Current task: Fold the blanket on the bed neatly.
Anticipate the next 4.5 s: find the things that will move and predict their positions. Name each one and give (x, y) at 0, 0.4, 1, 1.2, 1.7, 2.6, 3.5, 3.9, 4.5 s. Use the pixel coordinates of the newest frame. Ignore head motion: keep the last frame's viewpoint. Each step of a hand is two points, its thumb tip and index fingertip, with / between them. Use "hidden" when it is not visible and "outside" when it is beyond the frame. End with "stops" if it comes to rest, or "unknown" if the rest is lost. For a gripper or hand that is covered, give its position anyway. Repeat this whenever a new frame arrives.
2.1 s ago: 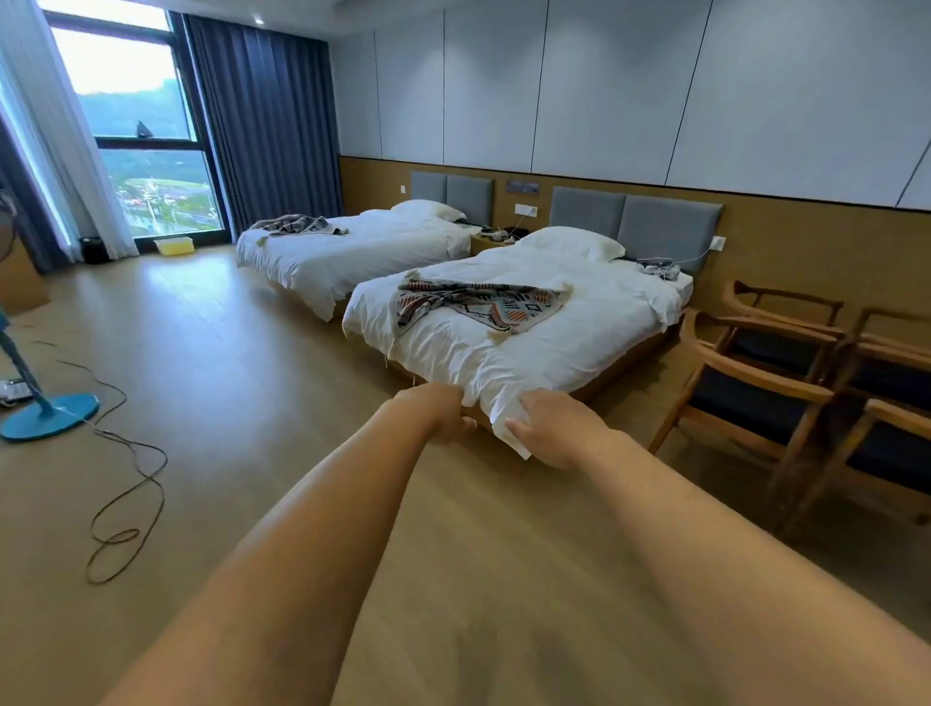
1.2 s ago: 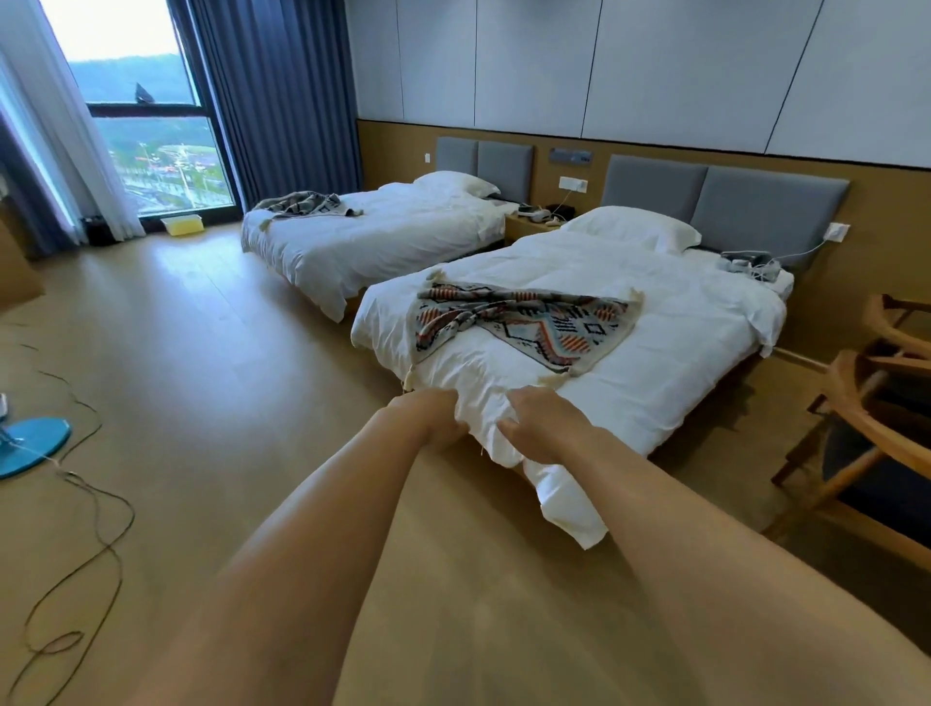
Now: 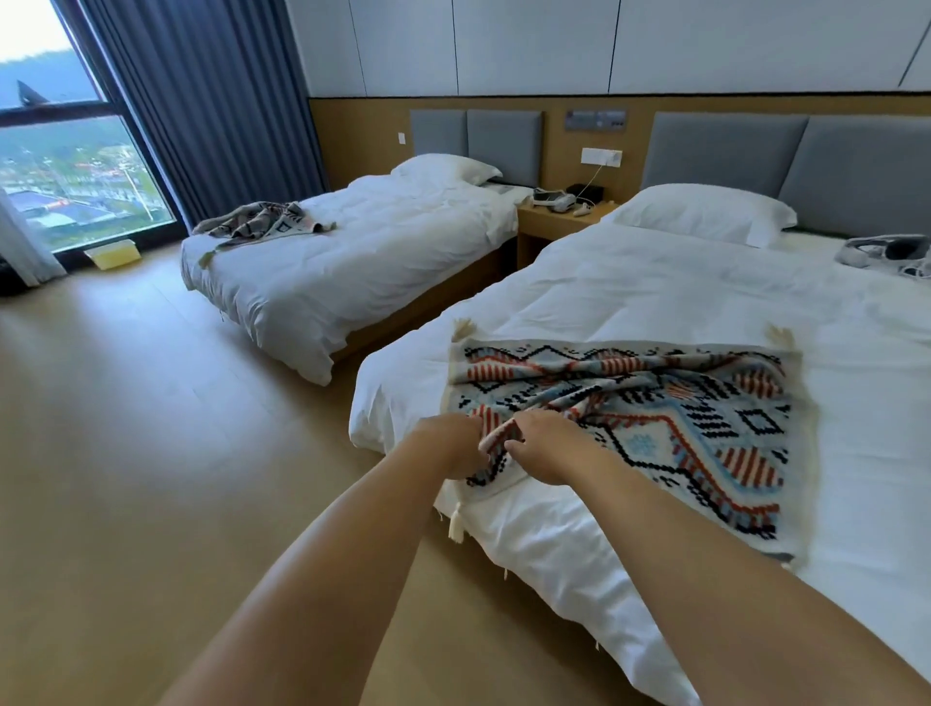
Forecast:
patterned knit blanket with tassels: (633, 412) (633, 412) (633, 412) (633, 412) (595, 414) (554, 323) (553, 270) (546, 280) (521, 319)
left hand: (490, 449)/(478, 429) (439, 348)/(440, 333) (439, 317)/(450, 309) (446, 322)/(457, 318) (463, 347)/(483, 336) (500, 270)/(501, 271) (533, 248)/(538, 249) (498, 280)/(506, 287) (444, 346)/(447, 349)
right hand: (512, 436)/(517, 427) (449, 350)/(462, 353) (458, 325)/(470, 331) (462, 330)/(473, 338) (460, 350)/(470, 359) (485, 278)/(489, 283) (517, 246)/(524, 250) (473, 291)/(481, 300) (441, 355)/(450, 359)

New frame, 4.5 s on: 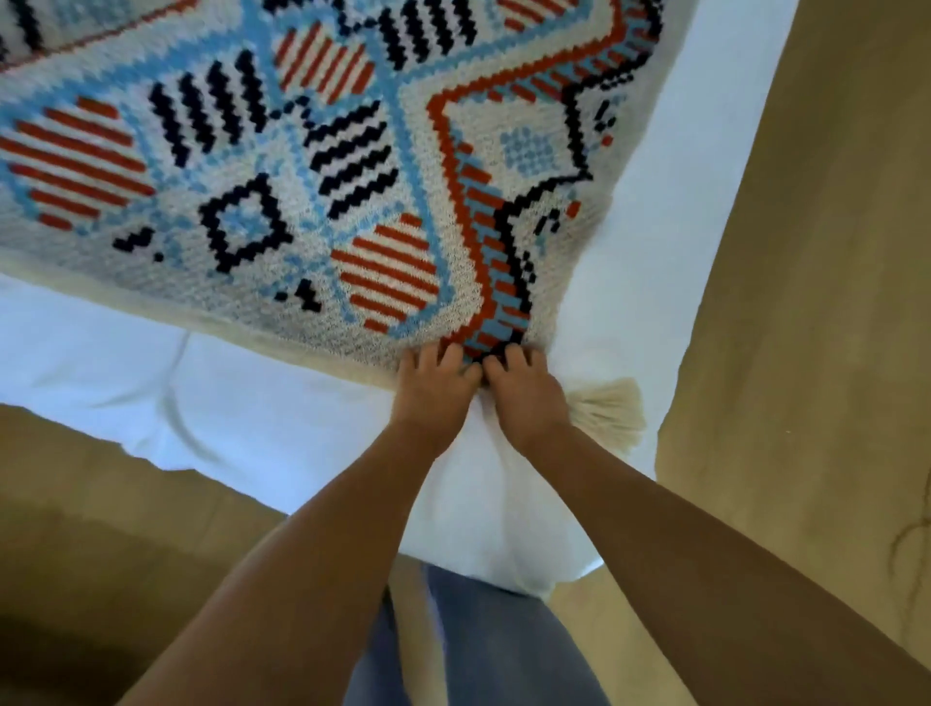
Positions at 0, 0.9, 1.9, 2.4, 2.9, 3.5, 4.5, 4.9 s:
patterned knit blanket with tassels: (342, 138) (334, 224) (317, 116) stops
left hand: (455, 393)/(459, 382) (455, 570)/(479, 511) (883, 51)/(849, 12) outside outside outside outside outside
right hand: (495, 382)/(489, 358) (486, 582)/(487, 522) outside outside outside outside outside outside

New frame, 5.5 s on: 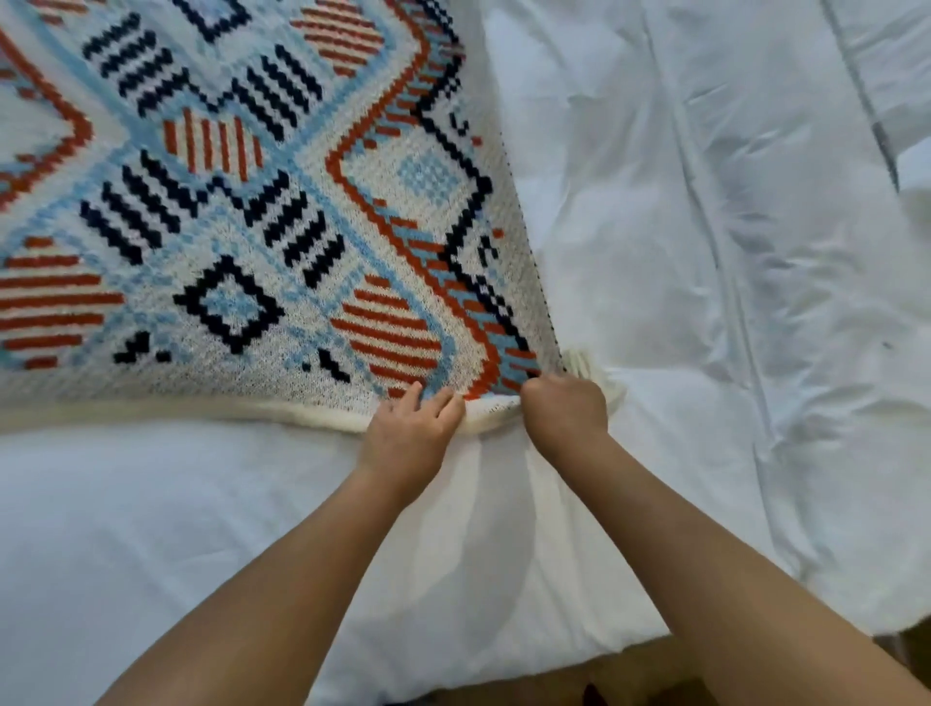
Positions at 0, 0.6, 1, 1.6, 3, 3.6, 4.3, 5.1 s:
patterned knit blanket with tassels: (233, 175) (189, 141) (189, 141) (64, 130) outside outside outside outside
left hand: (434, 418)/(458, 381) (282, 438)/(284, 369) outside outside outside outside outside outside
right hand: (545, 400)/(532, 397) (338, 456)/(335, 373) outside outside outside outside outside outside

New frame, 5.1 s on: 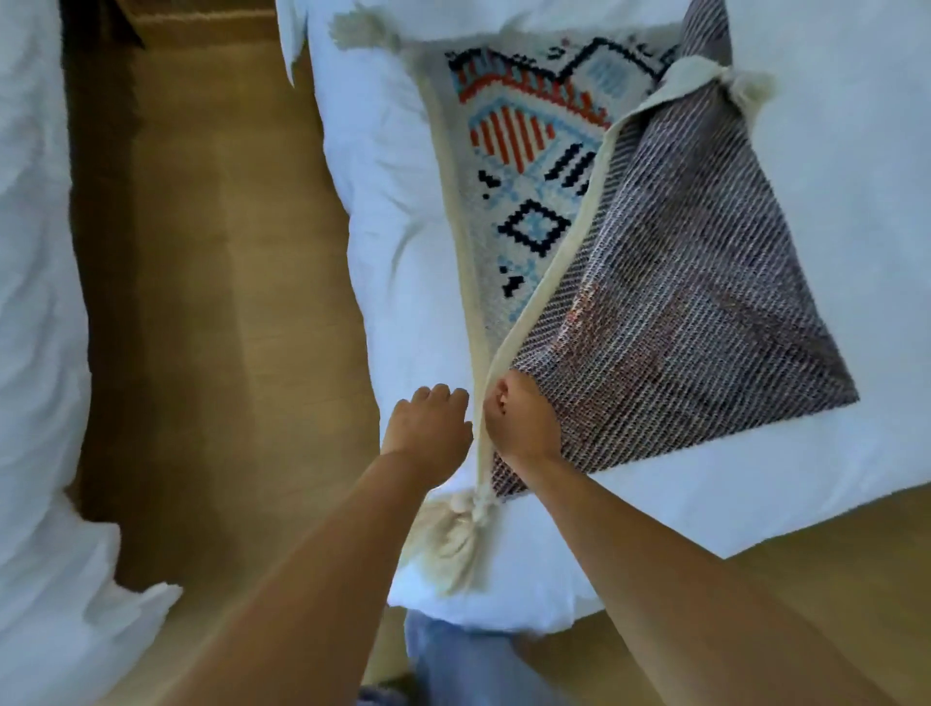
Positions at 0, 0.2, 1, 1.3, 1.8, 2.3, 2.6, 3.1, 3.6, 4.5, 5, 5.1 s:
patterned knit blanket with tassels: (640, 269) (637, 255) (610, 267) (610, 267) (592, 244) (594, 185) (589, 166) (572, 134) (558, 113) (598, 187) (609, 205) (611, 204)
left hand: (469, 412)/(459, 394) (464, 338)/(468, 310) (559, 140)/(605, 131) (616, 114)/(655, 118) (575, 77)/(580, 77) (367, 69)/(389, 73) (398, 60)/(426, 64) (377, 20)/(390, 43) (337, 3)/(354, 23) (505, 324)/(556, 320) (490, 325)/(532, 321) (489, 336)/(528, 329)
right hand: (495, 391)/(495, 396) (487, 347)/(500, 349) (563, 164)/(610, 159) (599, 138)/(646, 139) (573, 132)/(591, 125) (394, 129)/(416, 116) (403, 125)/(422, 112) (391, 144)/(400, 130) (394, 127)/(417, 128) (451, 368)/(497, 356) (474, 369)/(501, 364) (480, 368)/(494, 371)

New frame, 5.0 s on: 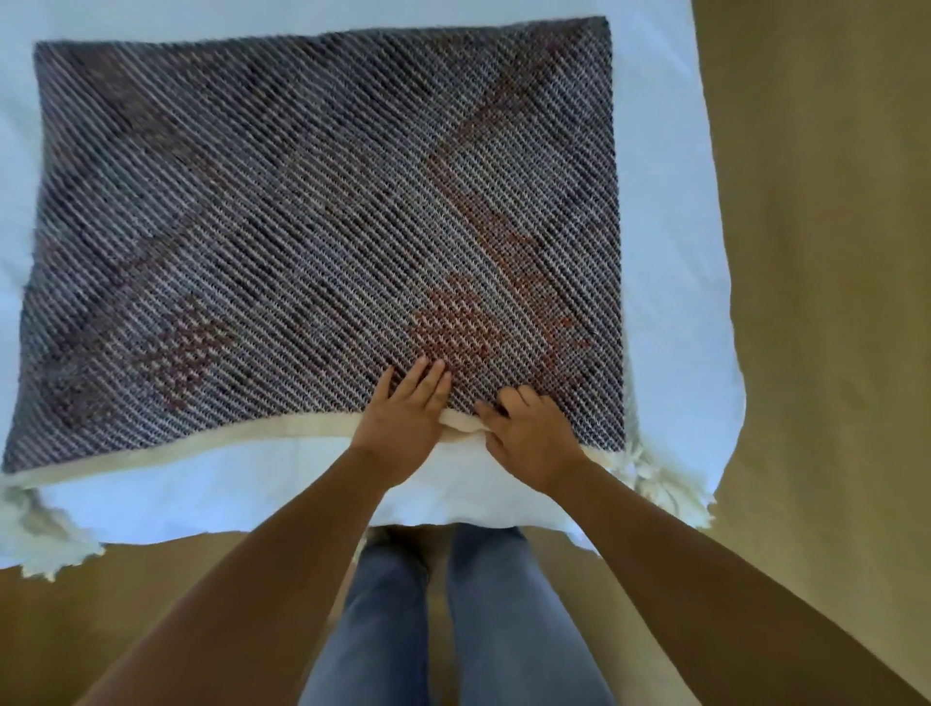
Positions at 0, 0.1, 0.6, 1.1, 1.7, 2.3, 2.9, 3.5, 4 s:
patterned knit blanket with tassels: (327, 240) (328, 240) (333, 231) (383, 230) (381, 235) (299, 245) (201, 243) (201, 217) (236, 212)
left hand: (445, 416)/(448, 363) (459, 421)/(457, 371) (531, 437)/(529, 386) (612, 418)/(589, 400) (641, 380)/(570, 355) (483, 349)/(484, 346) (58, 360)/(62, 379) (11, 456)/(24, 447) (27, 477)/(44, 450)
right hand: (491, 444)/(490, 410) (494, 438)/(499, 423) (575, 375)/(586, 365) (626, 371)/(637, 384) (608, 289)/(619, 297) (524, 210)/(538, 223) (52, 219)/(72, 228) (21, 284)/(37, 287) (31, 289)/(43, 291)

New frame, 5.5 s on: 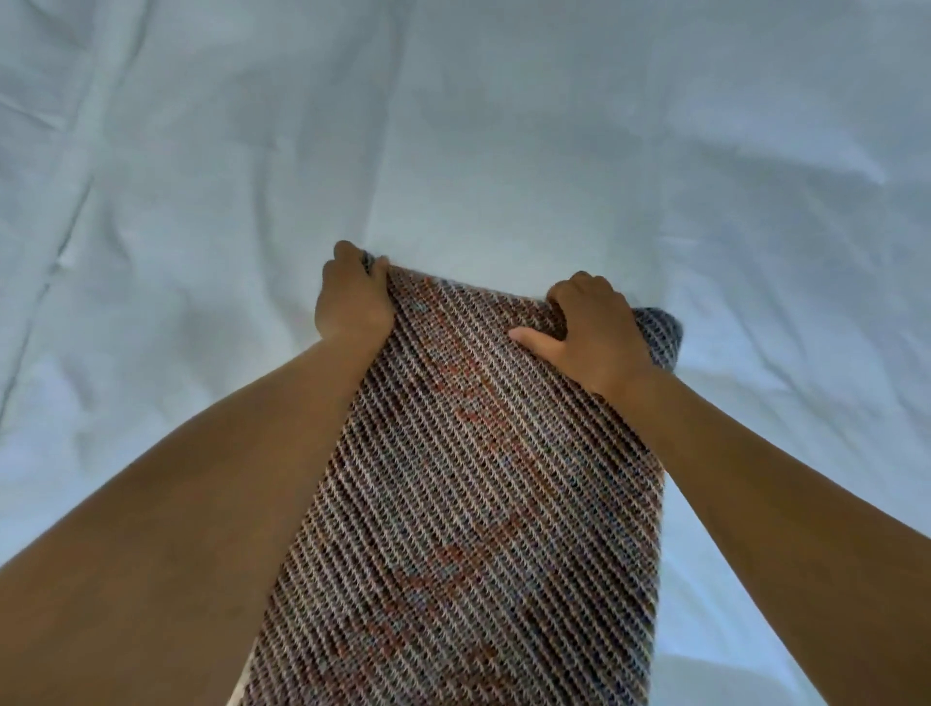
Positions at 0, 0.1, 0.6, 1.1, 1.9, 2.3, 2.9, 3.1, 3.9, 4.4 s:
patterned knit blanket with tassels: (480, 495) (481, 493) (478, 514) (478, 514) (478, 514) (467, 503) (467, 516) (468, 541) (454, 536) (423, 570)
left hand: (373, 249)/(358, 260) (371, 248)/(358, 259) (461, 346)/(446, 290) (441, 431)/(400, 372) (453, 398)/(448, 314) (432, 350)/(417, 272) (387, 379)/(327, 341) (304, 519)/(238, 492) outside outside
right hand: (509, 328)/(547, 307) (519, 332)/(576, 328) (479, 383)/(502, 326) (509, 461)/(557, 412) (497, 423)/(514, 353) (529, 363)/(563, 293) (635, 409)/(684, 388) (680, 607)/(738, 592) outside (627, 613)/(601, 619)

